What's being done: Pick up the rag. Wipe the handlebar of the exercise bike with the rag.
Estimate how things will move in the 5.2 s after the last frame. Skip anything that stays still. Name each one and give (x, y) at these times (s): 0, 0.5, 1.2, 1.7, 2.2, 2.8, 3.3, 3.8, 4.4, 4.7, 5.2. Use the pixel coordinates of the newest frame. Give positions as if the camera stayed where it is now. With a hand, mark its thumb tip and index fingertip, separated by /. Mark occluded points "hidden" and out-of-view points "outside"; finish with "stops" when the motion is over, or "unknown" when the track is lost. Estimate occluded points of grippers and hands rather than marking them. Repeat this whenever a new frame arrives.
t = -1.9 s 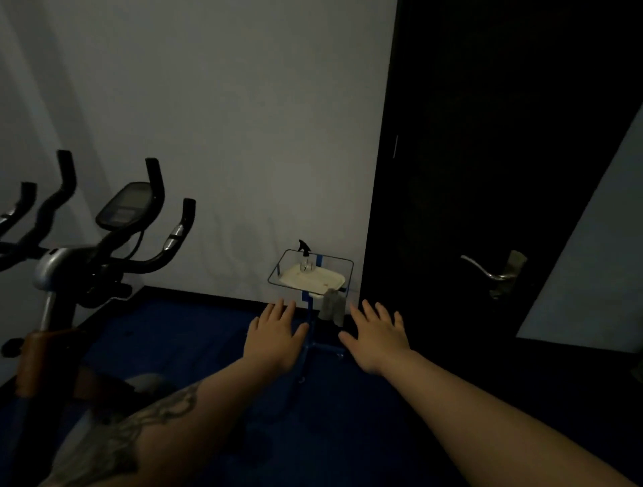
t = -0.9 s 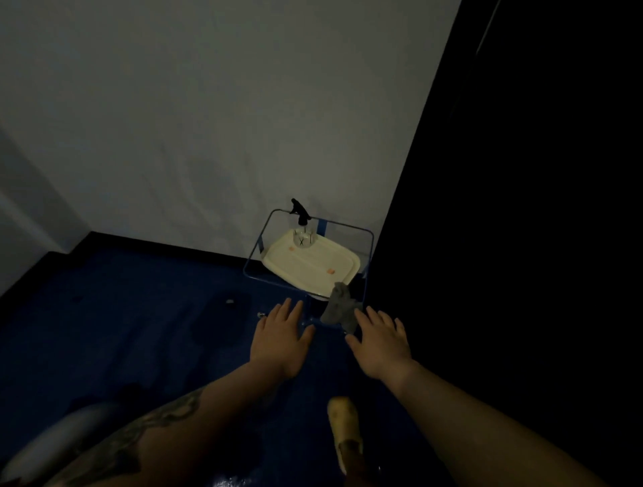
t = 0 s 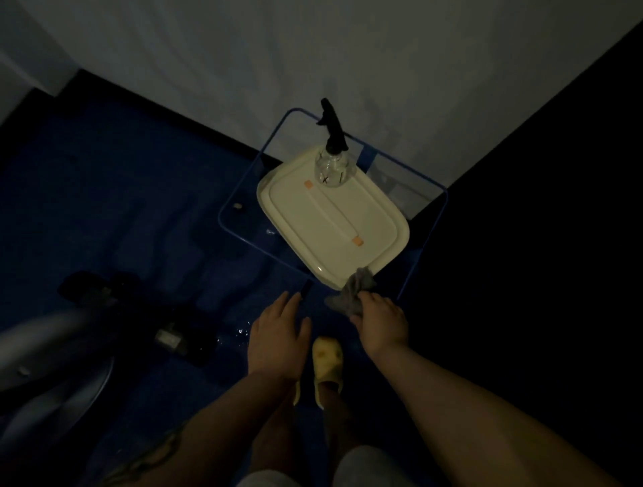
grey rag: (351, 294) (299, 308) outside outside outside outside outside outside outside outside outside
left hand: (308, 315)/(297, 287) (216, 377)/(198, 352) outside outside unknown
right hand: (354, 310)/(358, 299) (297, 322)/(306, 315) outside outside unknown

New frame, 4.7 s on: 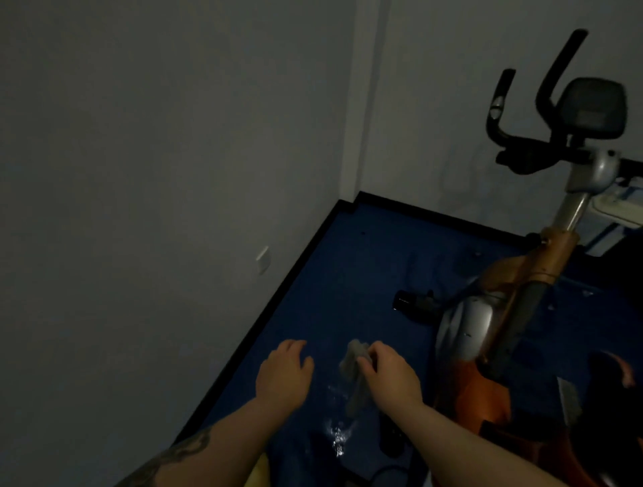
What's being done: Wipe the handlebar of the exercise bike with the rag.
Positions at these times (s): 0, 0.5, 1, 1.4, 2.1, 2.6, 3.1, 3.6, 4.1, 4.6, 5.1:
grey rag: (355, 370) (356, 301) (458, 251) (546, 137) (519, 146) (522, 142) (535, 138) (541, 139) (538, 143) (530, 153) (552, 133)
left hand: (310, 352)/(303, 335) (316, 281)/(318, 276) (417, 227)/(421, 224) (495, 135)/(503, 129) (512, 129)/(527, 133) (511, 133)/(527, 139) (520, 135)/(533, 140) (525, 136)/(535, 138) (525, 138)/(534, 139) (526, 134)/(536, 134) (538, 129)/(537, 129)
right hand: (359, 355)/(368, 364) (372, 291)/(375, 299) (474, 248)/(471, 256) (566, 122)/(566, 127) (522, 146)/(520, 146) (531, 131)/(529, 130) (521, 150)/(523, 141) (543, 131)/(543, 136) (550, 131)/(548, 142) (547, 126)/(543, 140) (548, 129)/(553, 127)

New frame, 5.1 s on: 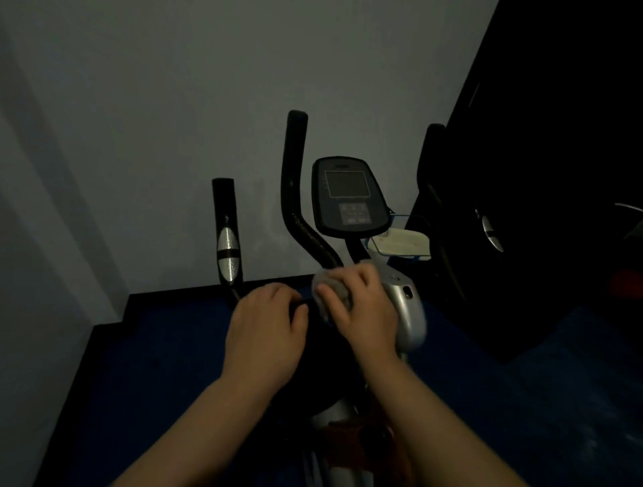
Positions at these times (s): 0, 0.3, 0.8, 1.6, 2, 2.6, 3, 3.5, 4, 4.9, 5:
grey rag: (329, 292) (335, 289) (331, 260) (283, 202) (281, 194) (295, 214) (296, 158) (300, 177) (301, 170) (325, 232) (309, 211)
left hand: (306, 301)/(304, 291) (295, 300)/(306, 294) (291, 304)/(305, 294) (255, 176)/(260, 173) (250, 175)/(260, 183) (251, 178)/(259, 191) (254, 180)/(259, 192) (255, 179)/(260, 194) (254, 179)/(258, 194) (264, 186)/(275, 183) (285, 207)/(296, 193)
right hand: (320, 289)/(325, 278) (328, 282)/(336, 280) (325, 256)/(332, 254) (276, 191)/(289, 192) (273, 180)/(284, 182) (290, 213)/(298, 212) (295, 153)/(304, 149) (304, 162)/(305, 161) (302, 157)/(302, 144) (322, 230)/(317, 220) (306, 214)/(303, 204)

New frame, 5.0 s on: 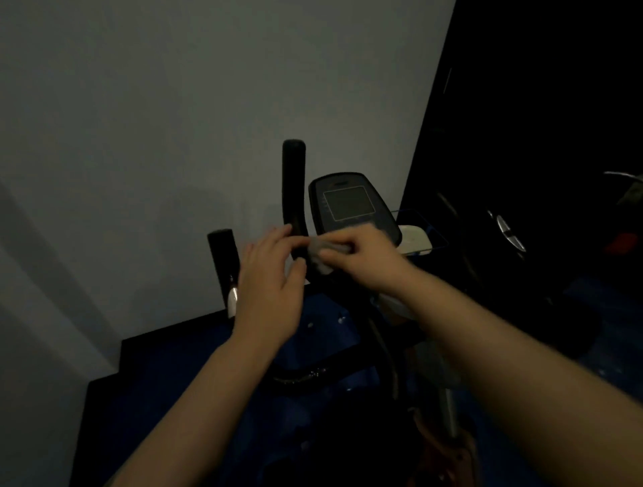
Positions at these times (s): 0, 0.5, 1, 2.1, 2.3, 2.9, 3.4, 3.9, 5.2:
grey rag: (323, 251) (363, 289) (383, 318) (332, 295) (280, 248) (271, 207) (294, 259) (361, 330) (413, 323)
left hand: (298, 255)/(307, 235) (318, 273)/(317, 244) (324, 290)/(316, 257) (239, 269)/(238, 237) (233, 238)/(231, 210) (236, 232)/(247, 223) (238, 232)/(247, 223) (264, 259)/(251, 225) (333, 343)/(335, 313)
right hand: (321, 256)/(314, 243) (360, 293)/(351, 278) (376, 311)/(373, 290) (337, 301)/(326, 287) (282, 249)/(279, 241) (275, 209)/(273, 204) (289, 270)/(282, 258) (355, 341)/(343, 324) (409, 293)/(402, 283)

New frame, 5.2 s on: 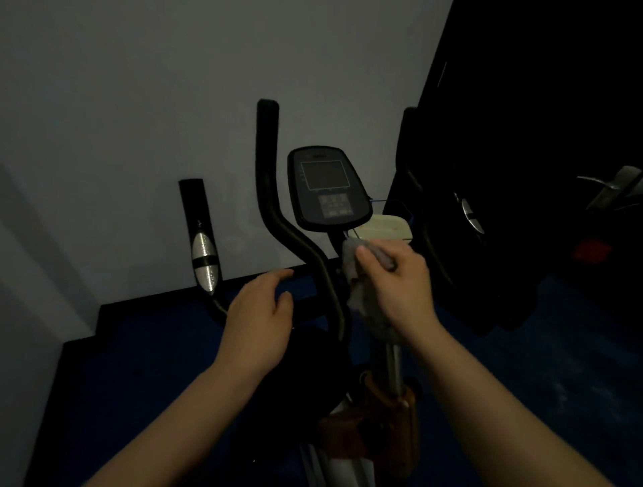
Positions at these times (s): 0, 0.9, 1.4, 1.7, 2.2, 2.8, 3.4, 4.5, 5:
grey rag: (362, 276) (260, 316) (224, 309) (200, 281) (186, 248) (197, 213) (254, 314) (273, 313) (192, 301)
left hand: (287, 288)/(293, 263) (202, 268)/(213, 246) (185, 202)/(190, 168) (177, 192)/(201, 174) (156, 176)/(192, 167) (167, 187)/(193, 173) (215, 238)/(241, 225) (217, 247)/(239, 238) (193, 205)/(200, 170)
right hand: (360, 248)/(356, 240) (257, 326)/(242, 298) (229, 318)/(233, 259) (200, 272)/(226, 256) (210, 201)/(210, 213) (176, 215)/(206, 201) (241, 316)/(254, 306) (265, 327)/(273, 304) (194, 250)/(215, 267)

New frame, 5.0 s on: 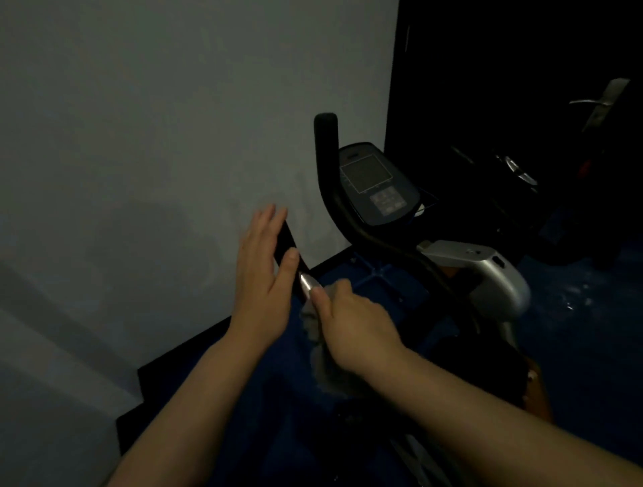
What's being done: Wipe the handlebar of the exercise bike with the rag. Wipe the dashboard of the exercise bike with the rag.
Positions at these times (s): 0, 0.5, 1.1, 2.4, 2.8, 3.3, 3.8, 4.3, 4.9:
grey rag: (321, 346) (282, 279) (292, 297) (389, 339) (349, 341) (351, 319) (324, 312) (383, 342) outside
left hand: (292, 247)/(281, 209) (265, 240)/(276, 211) (276, 246)/(267, 210) (344, 281)/(350, 277) (291, 262)/(288, 227) (269, 234)/(281, 206) (297, 253)/(298, 211) (326, 325)/(346, 291) outside
right hand: (307, 293)/(321, 302) (292, 226)/(279, 237) (289, 218)/(280, 239) (382, 343)/(372, 328) (334, 348)/(341, 331) (305, 224)/(300, 237) (321, 295)/(327, 308) (366, 347)/(396, 321) outside

